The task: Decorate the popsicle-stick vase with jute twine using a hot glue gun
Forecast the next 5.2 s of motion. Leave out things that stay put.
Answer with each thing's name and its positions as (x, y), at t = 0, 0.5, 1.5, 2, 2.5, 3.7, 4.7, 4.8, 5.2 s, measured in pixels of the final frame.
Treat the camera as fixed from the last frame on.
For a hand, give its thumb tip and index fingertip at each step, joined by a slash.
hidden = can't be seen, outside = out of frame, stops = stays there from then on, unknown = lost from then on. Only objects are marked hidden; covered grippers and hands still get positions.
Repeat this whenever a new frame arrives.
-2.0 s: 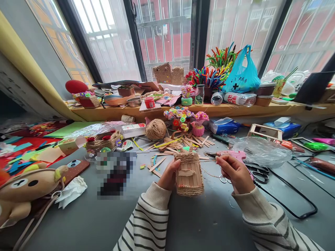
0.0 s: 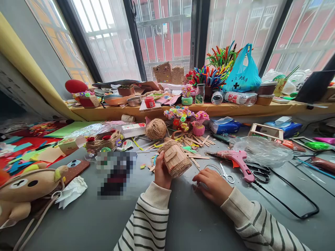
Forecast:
twine-wrapped popsicle-stick vase: (175, 159) (188, 171) (190, 172) (192, 173) (193, 172) (194, 174) (197, 179) stops
pink hot glue gun: (237, 158) (233, 156) (236, 149) (224, 155) (220, 156) (225, 153) (240, 147) stops
left hand: (164, 151)/(173, 147) (182, 158)/(185, 152) (184, 159)/(187, 155) (184, 161)/(187, 155) (182, 156)/(192, 154) (183, 157)/(188, 154) (149, 150)/(149, 144) (137, 148)/(138, 143) (139, 151)/(137, 146)
right hand: (201, 186)/(193, 182) (234, 157)/(235, 158) (231, 155)/(240, 151) (217, 161)/(226, 159) (218, 163)/(224, 159) (219, 161)/(228, 167) (227, 152)/(234, 161) (227, 152)/(234, 161) (230, 152)/(230, 153)

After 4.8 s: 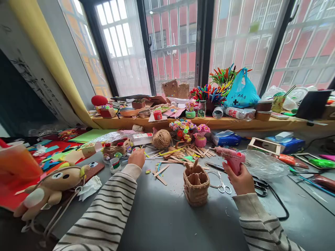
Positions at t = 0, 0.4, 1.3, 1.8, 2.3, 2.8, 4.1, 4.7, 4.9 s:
pink hot glue gun: (233, 158) (232, 158) (228, 156) (228, 156) stops
translucent glue stick: hidden hidden hidden hidden hidden hidden (147, 142) (155, 142) (153, 142)
left hand: (145, 155)/(146, 150) (146, 157)/(145, 153) (139, 150)/(140, 152) (143, 145)/(142, 145) (149, 160)/(151, 158) (150, 149)/(150, 150) (151, 153)/(147, 155) (154, 152)/(152, 154) (153, 153)/(151, 153)
right hand: (223, 162)/(231, 171) (227, 162)/(228, 164) (222, 163)/(227, 162) (222, 163)/(223, 164) (221, 163)/(223, 165) stops

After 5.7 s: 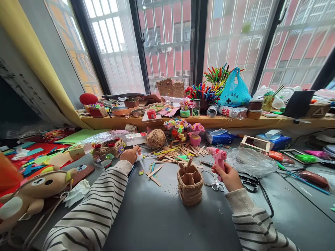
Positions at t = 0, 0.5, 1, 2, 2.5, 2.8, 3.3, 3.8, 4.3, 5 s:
pink hot glue gun: (218, 156) (219, 156) (220, 156) (226, 151) (218, 152) (219, 152) (219, 152) stops
translucent glue stick: (140, 160) (139, 158) (132, 139) (173, 166) (214, 192) (212, 198) (208, 201) (210, 201) (205, 201) (209, 198)
left hand: (140, 149)/(139, 152) (138, 149)/(137, 147) (132, 136)/(130, 148) unknown
right hand: (213, 163)/(214, 164) (214, 163)/(215, 164) (214, 163)/(216, 164) (221, 159)/(221, 161) (217, 163)/(220, 151) (218, 162)/(221, 151) (218, 162)/(222, 150) (221, 161)/(226, 149) stops

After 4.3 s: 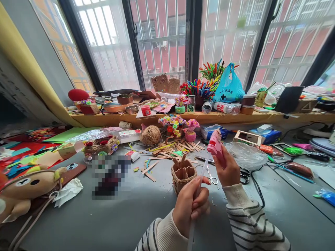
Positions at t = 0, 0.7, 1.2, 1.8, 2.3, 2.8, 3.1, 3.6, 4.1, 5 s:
pink hot glue gun: (216, 145) (215, 145) (215, 146) (210, 147) (211, 147) (213, 147) (212, 147) (212, 147) (212, 147) (224, 145)
translucent glue stick: (198, 194) (201, 191) (202, 193) (200, 197) (200, 196) (199, 198) (198, 199) (200, 190) (199, 191) (262, 174)
left hand: (201, 176)/(210, 184) (202, 178)/(212, 186) (203, 177)/(212, 186) (202, 176)/(207, 194) (203, 176)/(209, 189) (203, 174)/(208, 186) (204, 177)/(207, 186) (202, 177)/(207, 187) (201, 175)/(208, 184) (174, 183)/(164, 164)
right hand: (214, 155)/(221, 143) (214, 156)/(219, 144) (213, 156)/(219, 145) (213, 159)/(216, 146) (213, 161)/(217, 146) (214, 160)/(220, 146) (214, 160)/(219, 147) (213, 160)/(220, 147) (212, 161)/(219, 147) (223, 152)/(220, 156)

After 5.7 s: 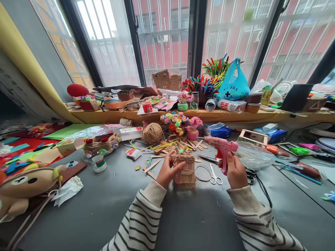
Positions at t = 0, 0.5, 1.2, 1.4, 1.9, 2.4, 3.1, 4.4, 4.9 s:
twine-wrapped popsicle-stick vase: (185, 172) (182, 165) (181, 166) (182, 165) (182, 165) (182, 166) (185, 167) (186, 169) (189, 174)
pink hot glue gun: (223, 148) (220, 154) (218, 158) (218, 158) (218, 158) (219, 158) (220, 157) (221, 158) (230, 158)
translucent glue stick: (259, 153) (257, 152) (252, 155) (253, 154) (252, 154) (253, 154) (255, 155) (256, 156) (266, 158)
left hand: (184, 162)/(175, 152) (181, 157)/(175, 149) (180, 156)/(180, 147) (182, 160)/(180, 147) (181, 159)/(180, 148) (181, 159)/(181, 149) (182, 160)/(178, 149) (182, 163)/(177, 148) (184, 186)/(184, 153)
right hand: (228, 151)/(221, 158) (209, 159)/(219, 160) (207, 163)/(219, 169) (209, 161)/(219, 169) (210, 162)/(220, 171) (210, 163)/(221, 170) (212, 163)/(221, 170) (212, 164)/(221, 170) (217, 161)/(229, 173)

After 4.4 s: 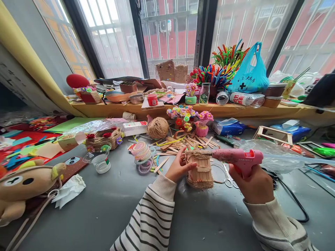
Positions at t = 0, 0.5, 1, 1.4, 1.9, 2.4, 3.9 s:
twine-wrapped popsicle-stick vase: (199, 170) (204, 177) stops
pink hot glue gun: (242, 159) (255, 159) (254, 159) (252, 158) (252, 158) (251, 159) (246, 157)
translucent glue stick: (292, 159) (310, 163) (312, 163) (311, 161) (311, 162) (311, 161) (307, 161)
mint-green bead bracelet: hidden hidden hidden hidden (122, 160) (105, 159) hidden
left hand: (196, 163)/(187, 145) (199, 189)/(197, 151) (165, 166)/(166, 162) (144, 165)/(143, 160) (130, 157)/(129, 158) (99, 161)/(105, 162) unknown
right hand: (231, 165)/(242, 173) (238, 162)/(253, 177) (237, 163)/(253, 175) (237, 163)/(253, 176) (236, 163)/(253, 175) (236, 164)/(252, 176) (234, 162)/(245, 171)

